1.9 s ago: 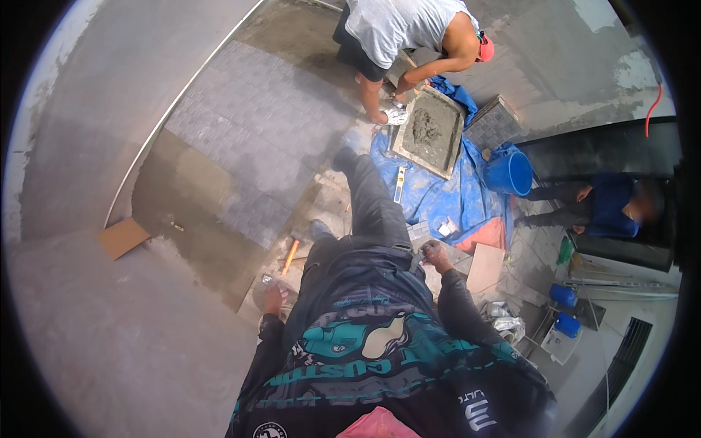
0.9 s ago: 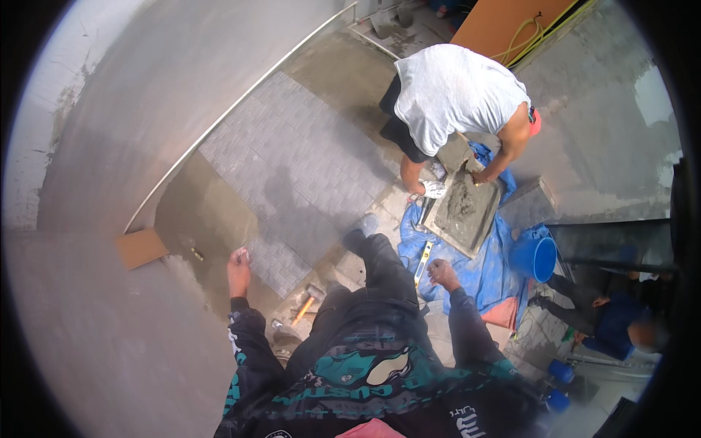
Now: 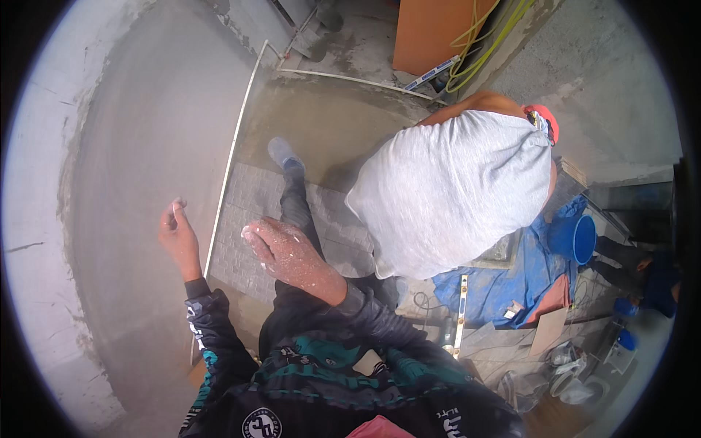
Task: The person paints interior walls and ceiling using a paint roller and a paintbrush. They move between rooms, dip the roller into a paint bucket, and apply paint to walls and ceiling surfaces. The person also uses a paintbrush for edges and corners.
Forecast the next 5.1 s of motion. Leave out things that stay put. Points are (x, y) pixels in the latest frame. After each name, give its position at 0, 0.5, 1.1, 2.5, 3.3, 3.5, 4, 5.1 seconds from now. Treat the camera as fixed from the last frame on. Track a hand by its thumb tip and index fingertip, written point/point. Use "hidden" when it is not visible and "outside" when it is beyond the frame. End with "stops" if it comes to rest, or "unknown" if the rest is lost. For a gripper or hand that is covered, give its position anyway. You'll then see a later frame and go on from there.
left hand: (176, 205)/(179, 201) (156, 27)/(157, 24) (164, 15)/(164, 17) outside outside stops
right hand: (254, 240)/(253, 232) (234, 59)/(236, 58) outside outside outside stops

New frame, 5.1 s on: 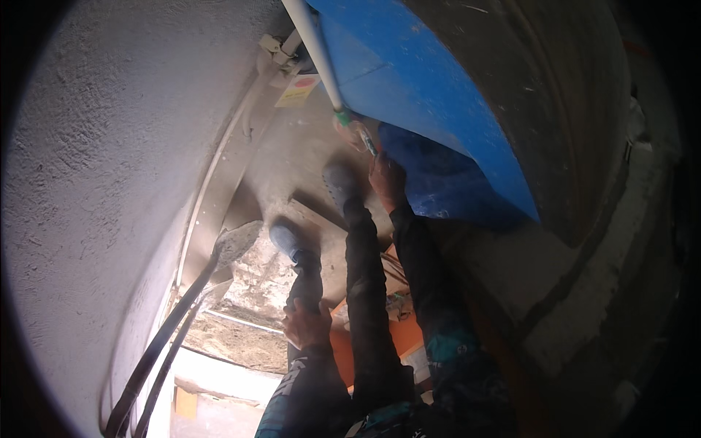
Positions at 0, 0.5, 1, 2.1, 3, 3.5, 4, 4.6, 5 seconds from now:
paintbrush with green and white handle: (367, 142) (371, 140) (372, 139) (265, 225) hidden hidden hidden hidden hidden
left hand: (322, 306)/(299, 304) (321, 304)/(299, 303) (321, 304)/(298, 303) (285, 332)/(267, 322) (337, 383)/(340, 374) (302, 394)/(303, 386) (293, 394)/(295, 385) (302, 382)/(303, 374) (308, 387)/(309, 378)
right hand: (374, 156)/(379, 158) (375, 155)/(382, 157) (375, 152)/(381, 155) (320, 288)/(337, 262) unknown

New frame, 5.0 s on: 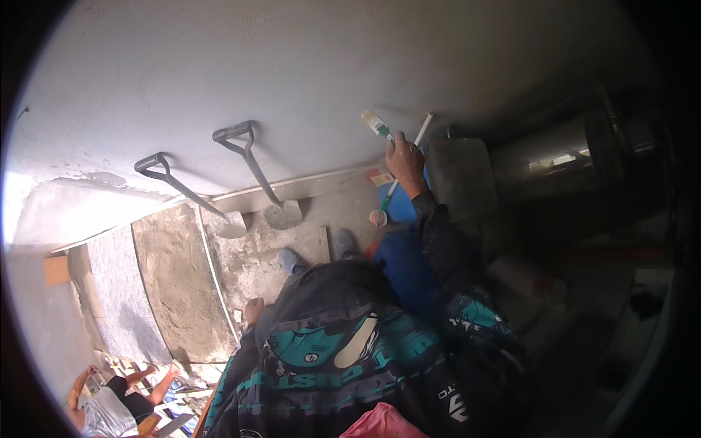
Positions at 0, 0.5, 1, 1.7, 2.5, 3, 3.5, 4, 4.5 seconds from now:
paintbrush with green and white handle: (381, 129) (360, 146) (358, 97) (384, 87) (392, 51) (408, 79) (369, 134) (320, 115) (386, 78)
left hand: (258, 297)/(258, 298) (263, 303)/(263, 305) (254, 289)/(255, 291) (248, 282)/(250, 283) (258, 294)/(259, 296) (255, 283)/(256, 285) (257, 299)/(257, 301) (260, 293)/(259, 295) (258, 299)/(257, 301)
right hand: (390, 142)/(398, 139) (366, 151)/(376, 154) (364, 101)/(371, 101) (401, 108)/(410, 103) (416, 66)/(425, 61) (426, 110)/(434, 107) (381, 152)/(388, 146) (341, 123)/(348, 118) (399, 99)/(406, 103)

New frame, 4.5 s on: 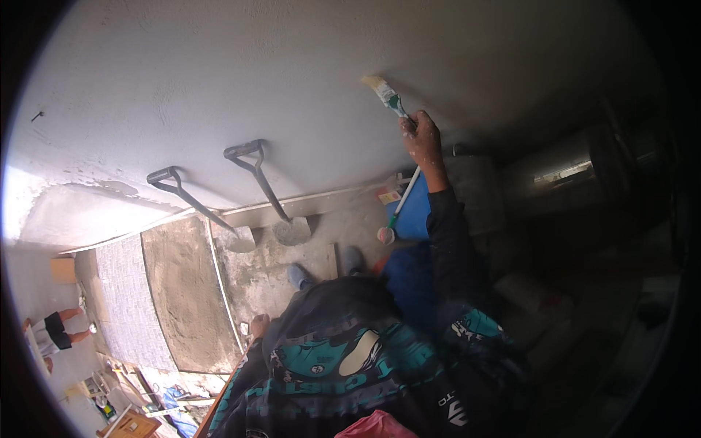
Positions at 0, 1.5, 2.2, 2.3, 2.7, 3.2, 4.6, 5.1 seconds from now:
paintbrush with green and white handle: (390, 99) (408, 97) (452, 53) (482, 38) (423, 106) (354, 152) (109, 318) (114, 372)
left hand: (266, 312)/(264, 314) (260, 293)/(261, 294) (264, 299)/(267, 301) (267, 303)/(269, 305) (275, 300)/(276, 302) (296, 323)/(299, 323) (217, 375)/(224, 377) (213, 381)/(218, 377)
right hand: (403, 119)/(410, 122) (406, 117)/(411, 118) (471, 66)/(476, 74) (494, 57)/(499, 66) (428, 131)/(434, 133) (364, 161)/(373, 160) (110, 311)/(112, 307) (113, 368)/(115, 365)

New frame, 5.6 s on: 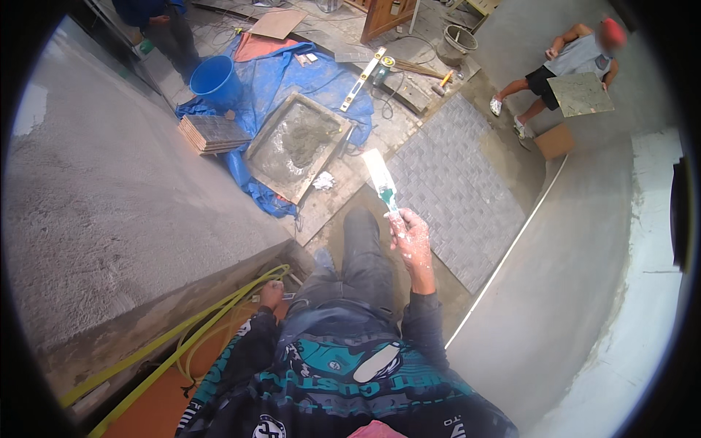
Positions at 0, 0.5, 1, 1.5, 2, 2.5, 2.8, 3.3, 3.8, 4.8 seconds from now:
paintbrush with green and white handle: (384, 188) (390, 52) outside outside outside outside outside outside outside outside
left hand: (280, 282)/(281, 286) (286, 184)/(287, 187) (287, 190)/(289, 195) (287, 101)/(287, 104) (282, 8)/(279, 13) (259, 19)/(261, 22) (284, 4)/(287, 7) outside outside outside
right hand: (392, 215)/(387, 219) (394, 71)/(401, 75) outside/(397, 0) outside outside outside outside outside outside outside

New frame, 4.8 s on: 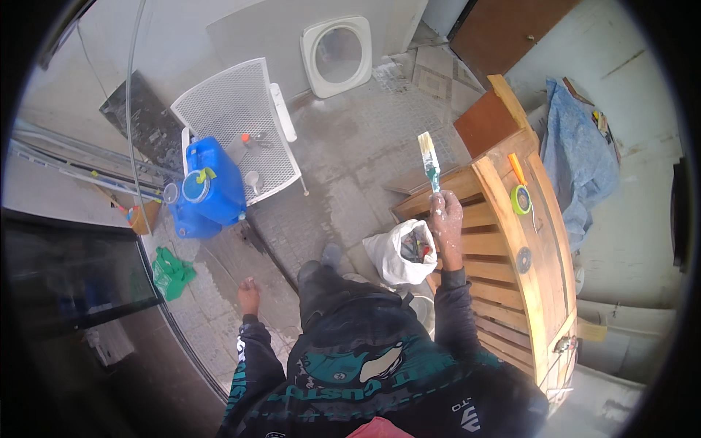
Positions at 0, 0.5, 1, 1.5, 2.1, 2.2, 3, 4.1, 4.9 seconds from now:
paintbrush with green and white handle: (430, 165) (448, 109) (491, 61) (500, 29) (499, 7) (498, 5) outside outside outside
left hand: (251, 281)/(254, 282) (301, 194)/(300, 196) (351, 76)/(351, 79) (373, 59)/(371, 61) (424, 22)/(424, 25) (424, 18)/(424, 22) (447, 34)/(443, 36) (439, 9)/(439, 9) (395, 8)/(394, 8)
right hand: (433, 197)/(432, 200) (444, 122)/(447, 129) (484, 66)/(483, 70) (500, 33)/(501, 37) (502, 8)/(503, 11) (501, 7)/(501, 10) outside outside outside

